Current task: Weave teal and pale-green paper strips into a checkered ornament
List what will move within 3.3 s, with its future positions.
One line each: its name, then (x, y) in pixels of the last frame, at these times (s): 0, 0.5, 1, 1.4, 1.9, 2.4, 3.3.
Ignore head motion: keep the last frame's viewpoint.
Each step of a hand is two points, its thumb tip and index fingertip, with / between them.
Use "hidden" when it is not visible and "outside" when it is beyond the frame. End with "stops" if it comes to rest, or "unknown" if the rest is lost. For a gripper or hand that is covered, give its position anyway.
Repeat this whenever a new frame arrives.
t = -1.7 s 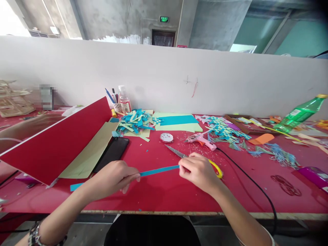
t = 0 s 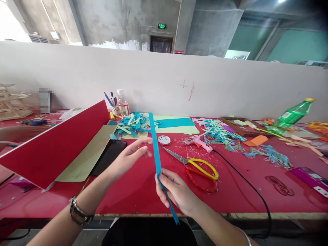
long teal paper strip: (159, 169) (150, 171) (146, 165) (150, 163) (157, 174) (148, 185) (141, 187)
left hand: (147, 146)/(153, 142) (149, 136)/(149, 132) (145, 139)/(146, 135) (150, 142)/(152, 144) (168, 165)/(166, 168) (159, 148)/(157, 154) (157, 148)/(154, 157)
right hand: (158, 174)/(157, 184) (150, 175)/(152, 184) (147, 166)/(150, 174) (151, 158)/(153, 165) (166, 143)/(167, 145) (155, 154)/(158, 159) (155, 148)/(156, 154)

